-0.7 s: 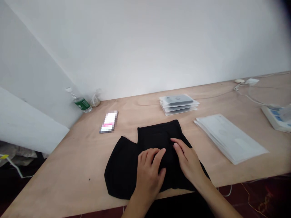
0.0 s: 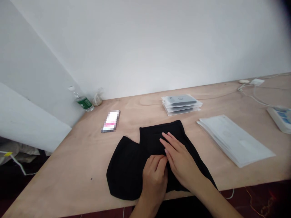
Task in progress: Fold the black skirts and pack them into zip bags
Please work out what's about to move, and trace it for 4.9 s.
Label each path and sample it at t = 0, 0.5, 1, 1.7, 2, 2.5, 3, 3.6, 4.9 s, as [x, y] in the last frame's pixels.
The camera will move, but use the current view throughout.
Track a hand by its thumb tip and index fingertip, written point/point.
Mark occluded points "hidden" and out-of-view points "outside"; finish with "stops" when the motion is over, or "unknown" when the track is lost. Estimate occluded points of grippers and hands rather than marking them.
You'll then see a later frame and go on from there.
black skirt: [161, 148] [162, 147] [162, 152] [162, 152] [162, 152] [162, 150] [163, 151] [177, 147] [163, 147]
frosted zip bag with logo: [235, 140] [235, 140] [235, 139] [162, 135] [158, 134] [144, 127] [142, 127] [155, 133] [164, 147]
left hand: [162, 165]/[171, 162] [170, 157]/[164, 140] unknown
right hand: [169, 151]/[161, 140] [167, 152]/[164, 137] [205, 141]/[209, 132] [173, 156]/[160, 146] [173, 155]/[159, 145] [166, 144]/[171, 140] [173, 152]/[172, 145] [182, 138]/[180, 133] [173, 144]/[167, 137]

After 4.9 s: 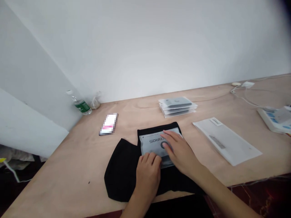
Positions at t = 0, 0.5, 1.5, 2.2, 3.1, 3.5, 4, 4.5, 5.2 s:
black skirt: [160, 147] [161, 146] [160, 148] [160, 149] [159, 150] [164, 142] [177, 99] [174, 100] [177, 100]
black skirt: [164, 174] [164, 174] [164, 174] [164, 174] [164, 174] [164, 174] [164, 174] [164, 174] [160, 161]
frosted zip bag with logo: [160, 147] [162, 147] [161, 149] [161, 150] [160, 150] [164, 142] [178, 99] stops
left hand: [158, 160]/[160, 164] [152, 167]/[156, 169] [137, 166]/[141, 169] [170, 159]/[160, 138] [163, 153]/[156, 137] [136, 141]/[137, 132] [150, 144]/[149, 136] [152, 144]/[151, 138] [140, 130]/[138, 131]
right hand: [169, 144]/[163, 138] [154, 162]/[156, 138] [186, 165]/[179, 166] [161, 154]/[158, 138] [164, 164]/[158, 146] [186, 137]/[181, 135] [185, 101]/[185, 101] [184, 106]/[184, 105] [176, 122]/[175, 123]

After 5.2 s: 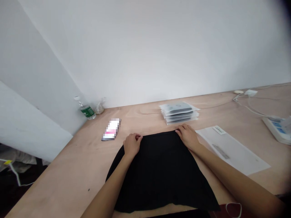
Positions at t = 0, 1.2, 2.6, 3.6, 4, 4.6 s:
black skirt: [161, 170] [161, 176] [155, 161] [164, 159] [162, 161] [163, 161]
left hand: [142, 137]/[140, 138] [137, 166]/[141, 165] [111, 174]/[107, 174] [144, 173]/[136, 163] [140, 162]/[127, 154] [163, 180]/[168, 171]
right hand: [178, 130]/[177, 130] [199, 160]/[187, 156] [158, 186]/[149, 173] [168, 174]/[159, 168] [187, 169]/[182, 163] [175, 160]/[175, 150]

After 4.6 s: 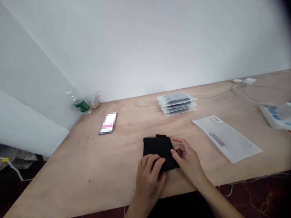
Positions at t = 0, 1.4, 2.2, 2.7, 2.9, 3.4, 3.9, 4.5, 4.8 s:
black skirt: [160, 151] [165, 153] [157, 152] [156, 152] [156, 142] [159, 145] stops
frosted zip bag with white label: [226, 138] [170, 132] [136, 132] [136, 127] [136, 130] [142, 136] [158, 143] [156, 146] [158, 146]
left hand: [160, 169]/[165, 160] [163, 156]/[165, 146] [133, 149]/[138, 138] [133, 148]/[138, 136] [135, 151]/[141, 135] [148, 155]/[151, 136] [154, 167]/[166, 152] [151, 160]/[157, 163] [150, 162]/[155, 164]
right hand: [172, 149]/[172, 140] [181, 148]/[171, 139] [161, 149]/[162, 141] [160, 148]/[158, 143] [159, 138]/[161, 132] [156, 139]/[157, 135] [166, 138]/[158, 138] [157, 141]/[153, 135] [150, 155]/[146, 141]

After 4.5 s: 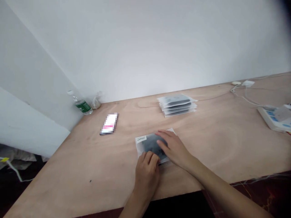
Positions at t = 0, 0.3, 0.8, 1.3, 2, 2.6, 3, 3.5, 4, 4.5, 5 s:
black skirt: [157, 146] [159, 146] [159, 147] [158, 147] [158, 150] [157, 145] [156, 147] [160, 147] [170, 97] [174, 100] [175, 100]
frosted zip bag with white label: [158, 146] [160, 146] [160, 148] [160, 148] [159, 151] [157, 145] [156, 147] [162, 147] [172, 96] [176, 101] [176, 100]
left hand: [153, 160]/[159, 164] [152, 162]/[157, 165] [138, 174]/[143, 172] [135, 170]/[141, 170] [138, 176]/[139, 163] [166, 159]/[155, 138] [159, 151]/[154, 136] [146, 141]/[150, 137] [145, 137]/[148, 134] [146, 138]/[149, 137] [159, 147]/[156, 132]
right hand: [159, 141]/[155, 135] [152, 155]/[148, 142] [150, 163]/[144, 159] [144, 174]/[141, 174] [187, 163]/[183, 160] [156, 156]/[155, 138] [156, 156]/[154, 138] [162, 152]/[152, 145] [176, 101]/[165, 93] [165, 111]/[166, 100] [155, 143]/[150, 132]

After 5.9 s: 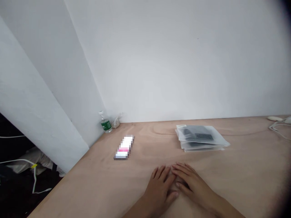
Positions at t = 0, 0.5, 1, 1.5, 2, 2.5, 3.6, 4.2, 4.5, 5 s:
black skirt: [199, 134] [199, 134] [199, 134] [199, 134] [195, 147] outside [171, 208] outside outside [164, 200]
frosted zip bag with white label: [201, 135] [201, 135] [201, 135] [201, 135] [195, 150] outside [171, 212] outside outside outside
left hand: [179, 197]/[178, 175] [178, 196]/[178, 176] [178, 194]/[178, 175] [178, 194]/[179, 177] [164, 170]/[165, 164] [170, 172]/[169, 172] [140, 205]/outside [174, 204]/[168, 186] [182, 204]/[173, 189] [162, 194]/[152, 176]
right hand: [178, 185]/[171, 171] [179, 184]/[172, 172] [180, 184]/[173, 173] [211, 142]/[208, 145] [214, 148]/[213, 145] [180, 185]/[181, 186] [189, 172]/[195, 178] [195, 195]/[192, 180] [198, 198]/[196, 183] [246, 204]/[238, 189]

